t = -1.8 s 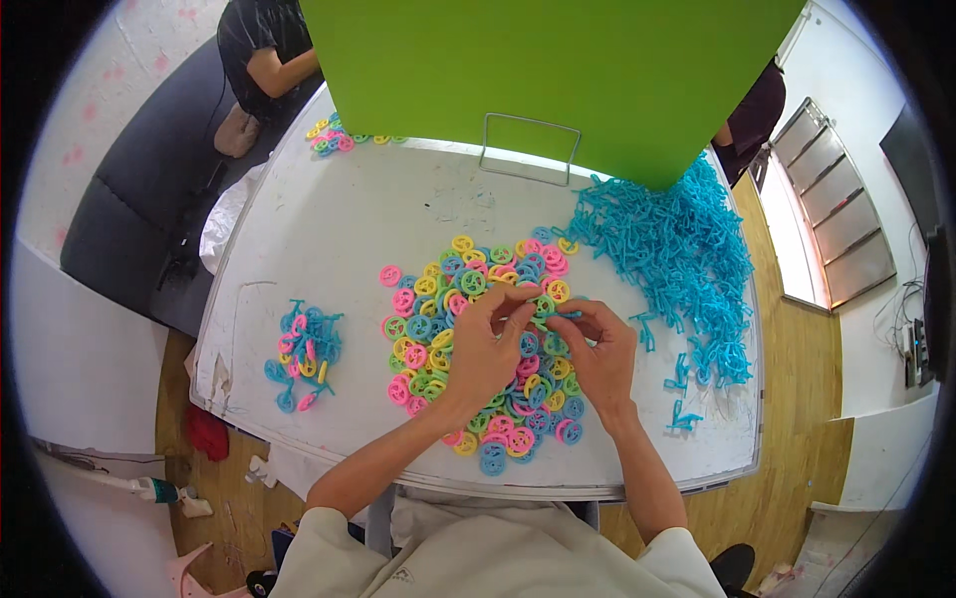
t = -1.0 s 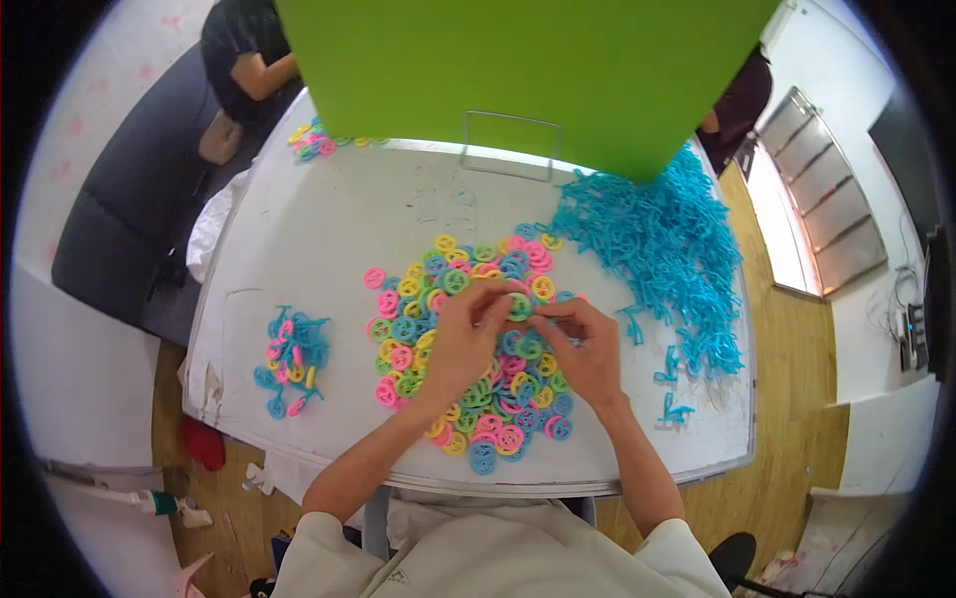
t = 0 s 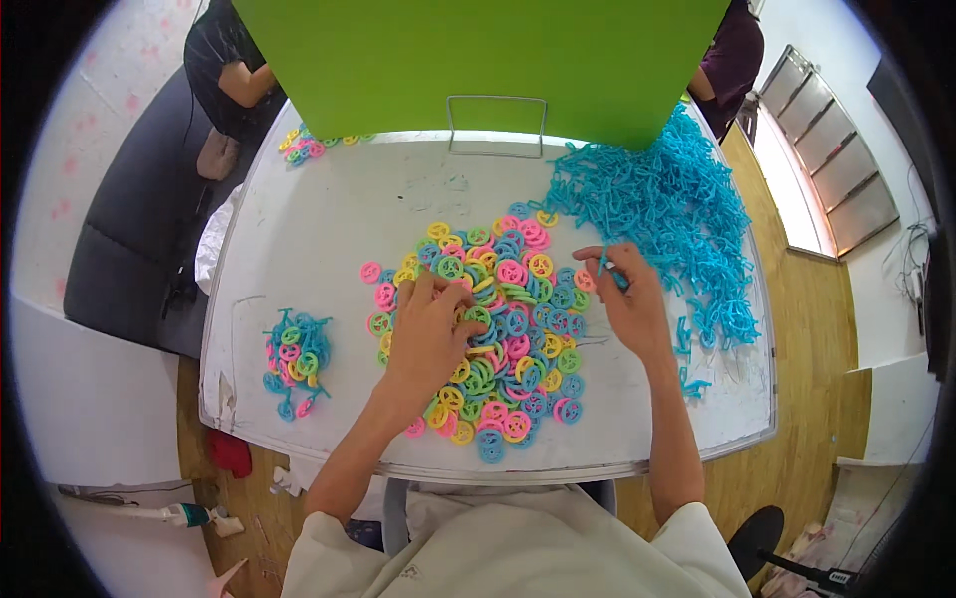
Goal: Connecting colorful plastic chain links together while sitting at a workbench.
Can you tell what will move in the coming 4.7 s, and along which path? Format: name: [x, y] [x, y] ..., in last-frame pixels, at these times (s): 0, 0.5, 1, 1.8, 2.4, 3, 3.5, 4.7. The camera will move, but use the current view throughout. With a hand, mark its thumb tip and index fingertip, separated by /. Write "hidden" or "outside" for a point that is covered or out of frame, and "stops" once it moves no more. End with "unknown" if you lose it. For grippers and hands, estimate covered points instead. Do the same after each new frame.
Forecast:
teal plastic toy frame: [612, 274] [556, 290] [542, 292] [554, 290] [551, 291] [566, 276] [573, 275] [559, 282]
green plastic wheel: [476, 317] [516, 295] [508, 294] [522, 287] [522, 286] [538, 292] [540, 287] hidden
left hand: [470, 316]/[463, 303] [518, 289]/[511, 283] [507, 294]/[500, 288] [508, 286]/[518, 268] [506, 290]/[513, 269] [509, 281]/[516, 263] [513, 293]/[519, 275] [518, 284]/[531, 276]
right hand: [593, 264]/[590, 258] [538, 300]/[538, 288] [527, 310]/[530, 292] [538, 297]/[545, 289] [539, 294]/[548, 285] [561, 289]/[561, 267] [562, 285]/[564, 275] [549, 296]/[554, 292]

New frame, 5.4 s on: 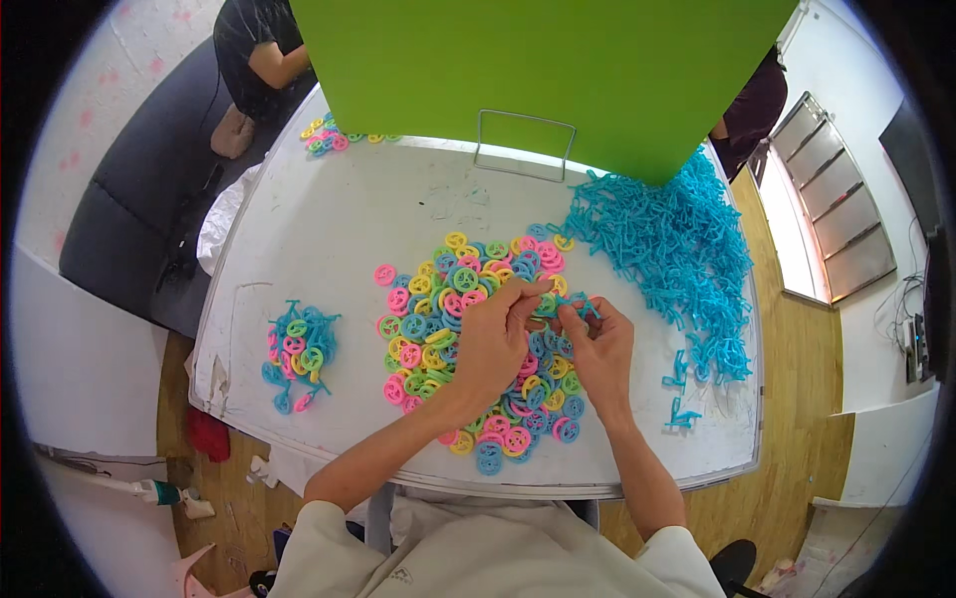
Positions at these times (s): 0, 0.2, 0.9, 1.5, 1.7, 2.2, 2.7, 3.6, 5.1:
teal plastic toy frame: [575, 305] [571, 303] [556, 307] [329, 326] hidden hidden hidden hidden hidden
green plastic wheel: [545, 306] [544, 306] [518, 310] hidden hidden hidden hidden hidden hidden
teal plastic toy frame: hidden hidden hidden [692, 290] [690, 275] [625, 282] [573, 303] stops
left hand: [528, 300]/[548, 289] [527, 297]/[545, 293] [520, 308]/[533, 294] [355, 307]/[350, 284] [503, 305]/[510, 284] [534, 293]/[532, 285] [538, 296]/[538, 292] [528, 297]/[526, 297] [527, 297]/[536, 290]
right hand: [563, 306]/[560, 313] [566, 304]/[557, 312] [549, 321]/[555, 316] [675, 281]/[684, 277] [677, 270]/[676, 268] [626, 280]/[622, 270] [566, 313]/[572, 296] [559, 310]/[565, 296] [558, 312]/[554, 310]

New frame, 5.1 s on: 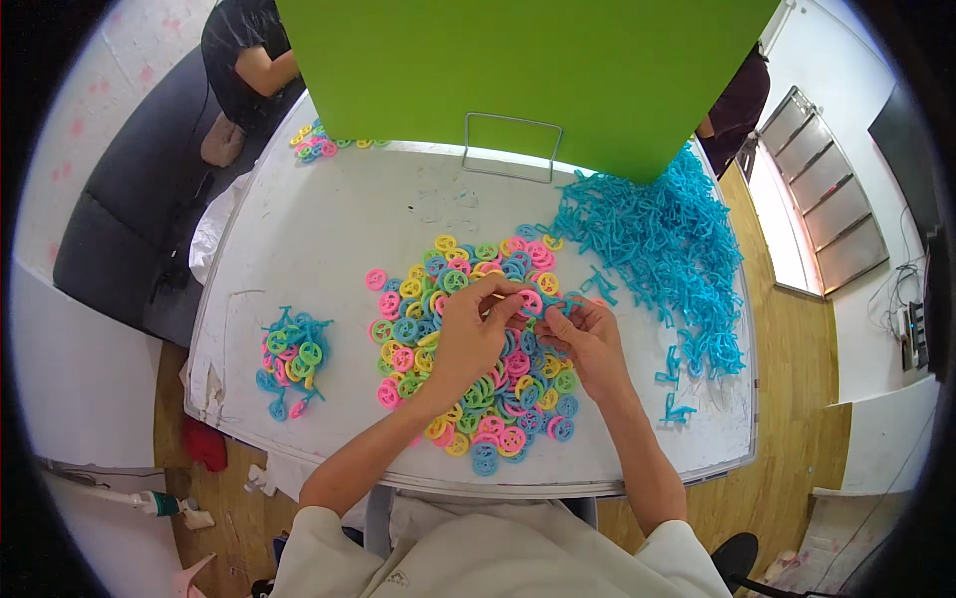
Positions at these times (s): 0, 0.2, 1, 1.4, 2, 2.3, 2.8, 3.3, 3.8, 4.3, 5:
teal plastic toy frame: [557, 303] [560, 304] [563, 296] [592, 282] [561, 311] [553, 316] [552, 301] [552, 304] stops
pink plastic wheel: [529, 302] [529, 304] [547, 304] [575, 306] [550, 347] [552, 355] [566, 323] [558, 334] [551, 345] [546, 338] [546, 336]
left hand: [518, 298]/[527, 290] [518, 302]/[525, 296] [536, 309]/[550, 295] [520, 300]/[530, 275] [525, 289]/[525, 284] [532, 299]/[532, 296] [524, 295]/[526, 292] [523, 300]/[522, 295] [518, 300]/[516, 299] [518, 302]/[519, 298] [522, 294]/[528, 284]
right hand: [548, 311]/[544, 310] [549, 308]/[542, 312] [576, 287]/[564, 277] [612, 279]/[597, 259] [569, 306]/[552, 290] [564, 312]/[546, 298] [566, 304]/[548, 290] [543, 309]/[546, 298] [542, 308]/[539, 301] [538, 312]/[542, 306] [544, 314]/[549, 307]

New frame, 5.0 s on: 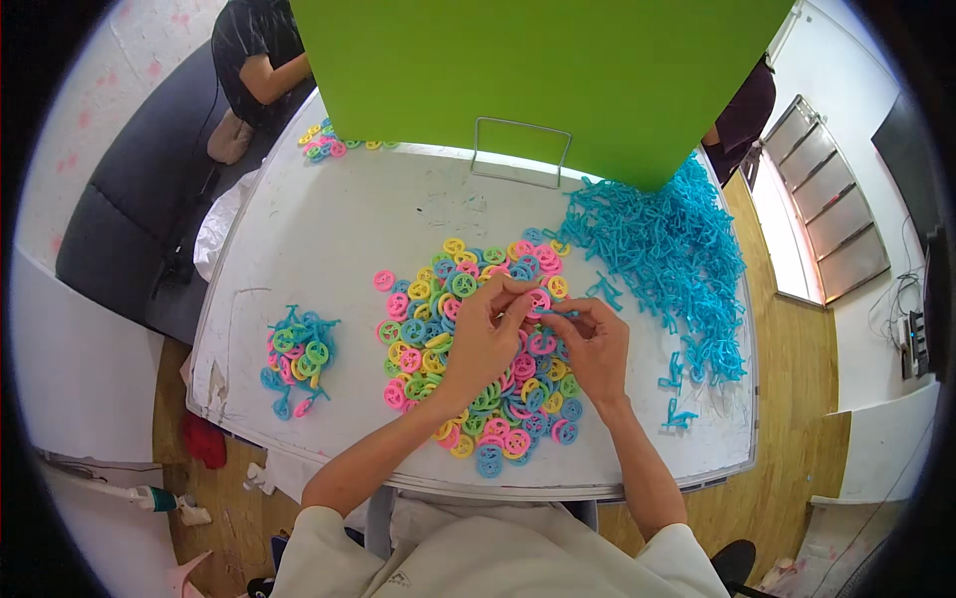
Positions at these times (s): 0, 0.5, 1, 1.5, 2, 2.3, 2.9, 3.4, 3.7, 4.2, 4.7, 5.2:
teal plastic toy frame: [562, 312] [558, 311] [562, 310] [558, 308] [560, 310] [559, 313] [557, 317] [478, 293] [290, 342] hidden hidden hidden
pink plastic wheel: [552, 340] [553, 339] [543, 349] [544, 337] [553, 341] [554, 346] [521, 334] [492, 324] hidden hidden hidden hidden
pink plastic wheel: [538, 302] [536, 299] [536, 302] [536, 304] [536, 306] [534, 310] [533, 314] [460, 274] [278, 335] hidden hidden hidden
teal plastic toy frame: [605, 289] [605, 289] [605, 289] [605, 289] [605, 289] [605, 289] [605, 289] [605, 289] [604, 292] [584, 285] [561, 305] [558, 309]
left hand: [529, 298]/[536, 288] [527, 295]/[534, 287] [528, 300]/[533, 292] [528, 296]/[534, 290] [528, 298]/[541, 286] [524, 300]/[536, 291] [527, 308]/[536, 295] [446, 265]/[462, 263] [274, 321]/[280, 312] [487, 304]/[487, 294] [526, 300]/[527, 299] [521, 304]/[518, 303]
right hand: [551, 318]/[556, 311] [553, 318]/[557, 304] [550, 313]/[553, 305] [558, 309]/[560, 302] [557, 315]/[555, 306] [553, 318]/[551, 308] [548, 321]/[551, 317] [593, 307]/[600, 281] [601, 302]/[615, 286] [588, 298]/[595, 285] [553, 314]/[554, 304] [542, 316]/[544, 304]

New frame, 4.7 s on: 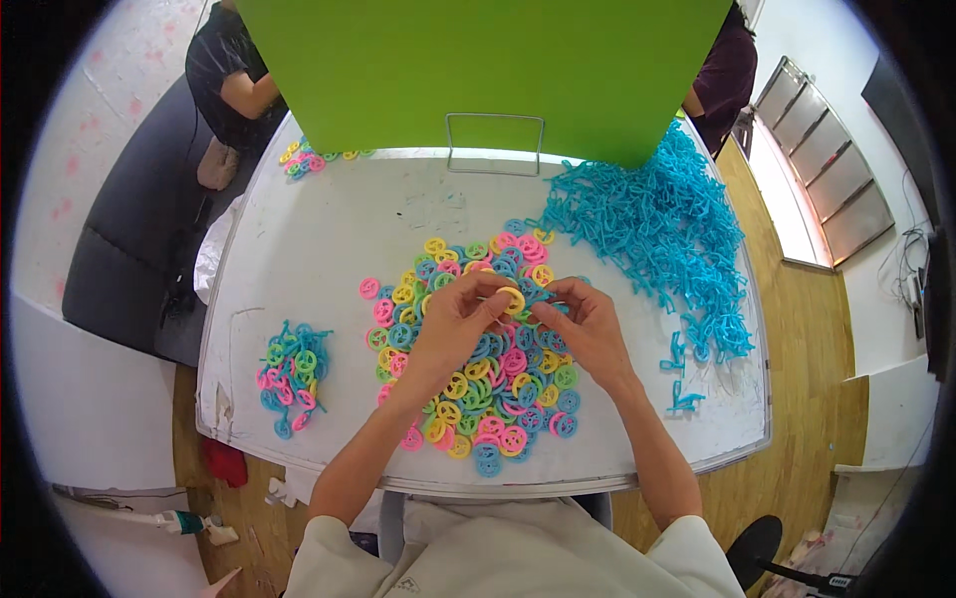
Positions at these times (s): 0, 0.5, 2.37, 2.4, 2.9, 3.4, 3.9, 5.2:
left hand: [507, 295]/[509, 292] [504, 299]/[501, 297] [513, 307]/[516, 290] [518, 310]/[521, 293] [518, 311]/[520, 290] [506, 309]/[510, 292] stops
right hand: [538, 305]/[540, 294] [528, 309]/[530, 296] [547, 296]/[547, 275] [549, 297]/[548, 276] [538, 304]/[537, 281] [537, 307]/[534, 290] [536, 312]/[537, 292] [524, 316]/[530, 309]

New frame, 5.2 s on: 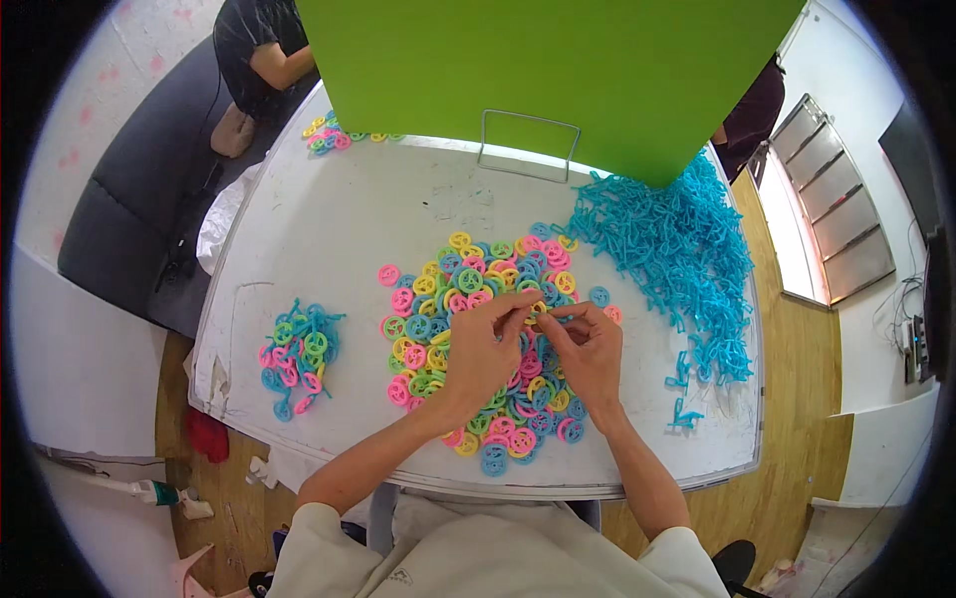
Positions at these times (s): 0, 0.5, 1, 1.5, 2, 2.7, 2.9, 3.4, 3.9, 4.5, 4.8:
teal plastic toy frame: [562, 317] [544, 329] [578, 301] [571, 318] [566, 324] [569, 312] [569, 315] [568, 315] [553, 313] [300, 331] hidden
yellow plastic wheel: [535, 312] [528, 312] [586, 308] hidden hidden hidden [561, 347] [562, 344] [557, 343] hidden hidden
yellow plastic wheel: hidden hidden [479, 334] [524, 316] [517, 311] [534, 312] [537, 315] [537, 312] [522, 306] [277, 328] hidden
left hand: [522, 311]/[536, 295] [525, 302]/[539, 292] [487, 331]/[486, 312] [527, 313]/[521, 306] [517, 305]/[512, 302] [518, 307]/[537, 292] [516, 312]/[537, 299] [525, 314]/[533, 299] [513, 296]/[527, 287] [270, 326]/[276, 311] [267, 329]/[260, 308]
right hand: [544, 319]/[550, 314] [546, 347]/[540, 318] [568, 311]/[571, 298] [558, 325]/[565, 314] [555, 330]/[559, 319] [553, 317]/[548, 314] [556, 317]/[546, 319] [555, 313]/[548, 315] [555, 319]/[549, 318] [647, 302]/[659, 282] [648, 301]/[656, 293]

